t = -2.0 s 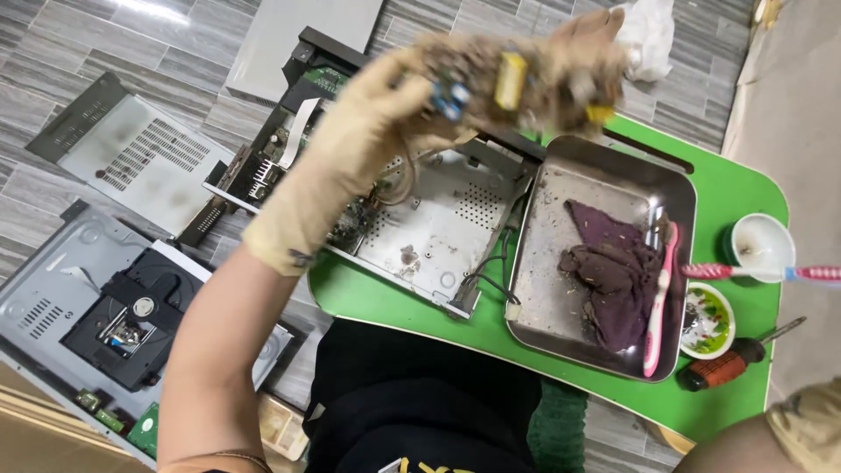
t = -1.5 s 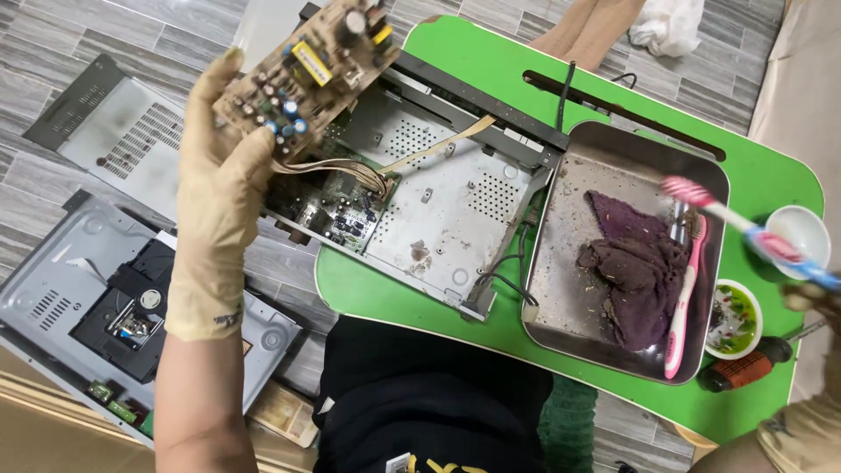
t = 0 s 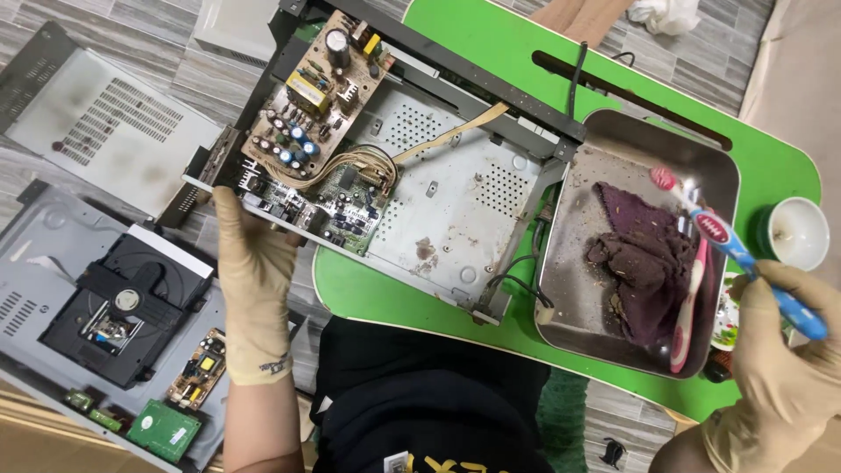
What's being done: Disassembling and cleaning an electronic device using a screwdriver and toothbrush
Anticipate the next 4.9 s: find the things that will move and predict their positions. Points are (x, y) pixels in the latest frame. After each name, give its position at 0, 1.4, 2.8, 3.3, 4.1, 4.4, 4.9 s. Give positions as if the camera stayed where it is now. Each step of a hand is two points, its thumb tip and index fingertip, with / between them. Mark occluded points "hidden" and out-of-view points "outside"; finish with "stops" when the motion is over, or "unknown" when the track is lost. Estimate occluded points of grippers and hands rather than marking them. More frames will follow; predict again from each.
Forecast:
brown power supply circuit board: (315, 99) (330, 92) (303, 56) (348, 23) (533, 60) (520, 84) (511, 142)
open metal DVD player chassis: (388, 164) (430, 150) (483, 119) (562, 93) (623, 134) (596, 141) (594, 170)
blue-handled toothbrush with pink head: (733, 247) (744, 243) outside (761, 82) outside (817, 95) outside
left hand: (232, 199)/(225, 195) (260, 191)/(265, 160) (269, 168)/(259, 136) (306, 156)/(303, 119) (477, 200)/(470, 183) (460, 233)/(449, 183) (445, 240)/(473, 190)
right hand: (764, 278)/(771, 268) (750, 292)/(740, 271) (786, 276)/(792, 313) (739, 77)/(704, 79) (825, 150)/(773, 144) (791, 144)/(771, 128) (828, 117)/(818, 97)

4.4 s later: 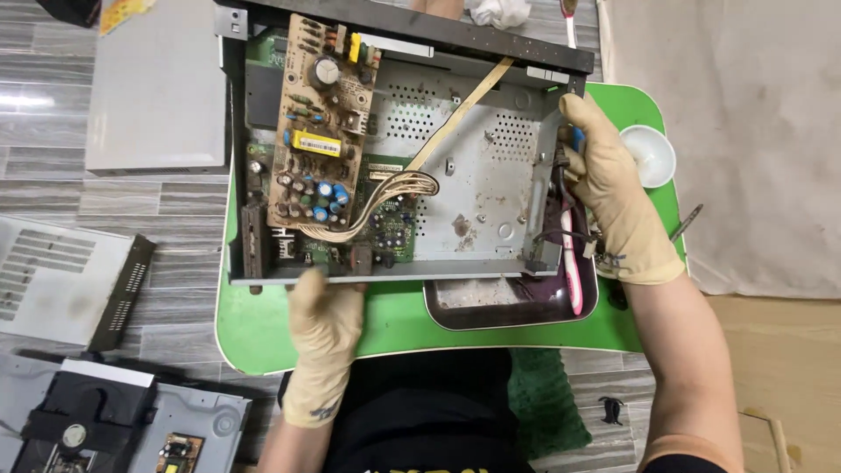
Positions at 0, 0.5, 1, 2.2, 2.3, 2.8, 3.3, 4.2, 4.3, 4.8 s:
brown power supply circuit board: (323, 126) (317, 178) (343, 195) (357, 216) (358, 215) (365, 222) (362, 221) (353, 216) stops
open metal DVD player chassis: (397, 151) (385, 178) (395, 164) (353, 157) (352, 156) (355, 153) (358, 145) (368, 138) stops
blue-handled toothbrush with pink head: (573, 53) (577, 52) (592, 8) (553, 176) (550, 172) (540, 173) (595, 153) (580, 136) (556, 135) (562, 170)
left hand: (309, 268)/(302, 226) (269, 281)/(313, 227) (329, 253)/(345, 222) (355, 284)/(342, 251) (355, 284)/(344, 250) (356, 284)/(344, 250) (354, 282)/(336, 243) stops
right hand: (569, 97)/(563, 87) (560, 72)/(558, 57) (571, 8)/(568, 8) (593, 215)/(584, 201) (569, 199)/(561, 189) (539, 207)/(533, 190) (613, 173)/(606, 164) (593, 167)/(588, 157) (577, 172)/(565, 158) (569, 197)/(562, 189)

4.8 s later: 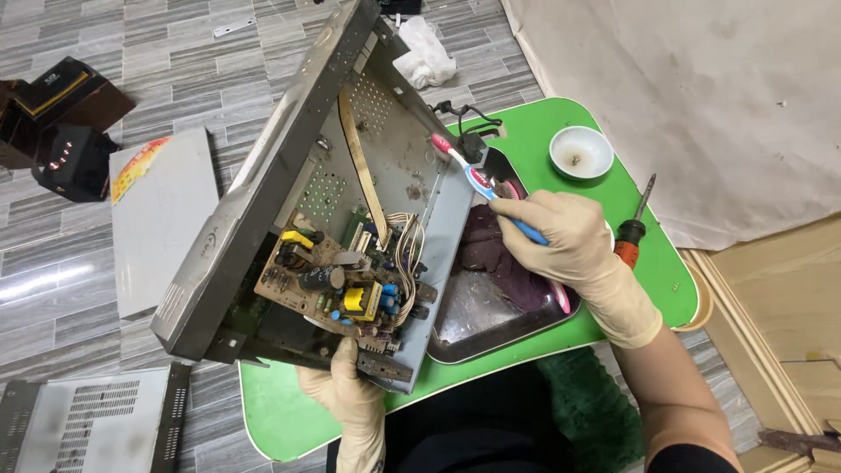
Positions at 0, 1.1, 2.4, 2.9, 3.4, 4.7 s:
open metal DVD player chassis: (325, 213) (322, 211) (335, 228) (340, 220) stops
blue-handled toothbrush with pink head: (488, 189) (457, 163) (514, 203) (452, 234) (449, 221) (529, 245)
left hand: (351, 340)/(321, 312) (349, 338)/(322, 311) (335, 346)/(305, 313) (335, 347)/(309, 311) (343, 345)/(316, 316) (345, 348)/(315, 317)
right hand: (503, 209)/(492, 205) (482, 193)/(467, 184) (541, 220)/(526, 206) (477, 266)/(467, 234) (483, 251)/(463, 217) (561, 248)/(542, 241)

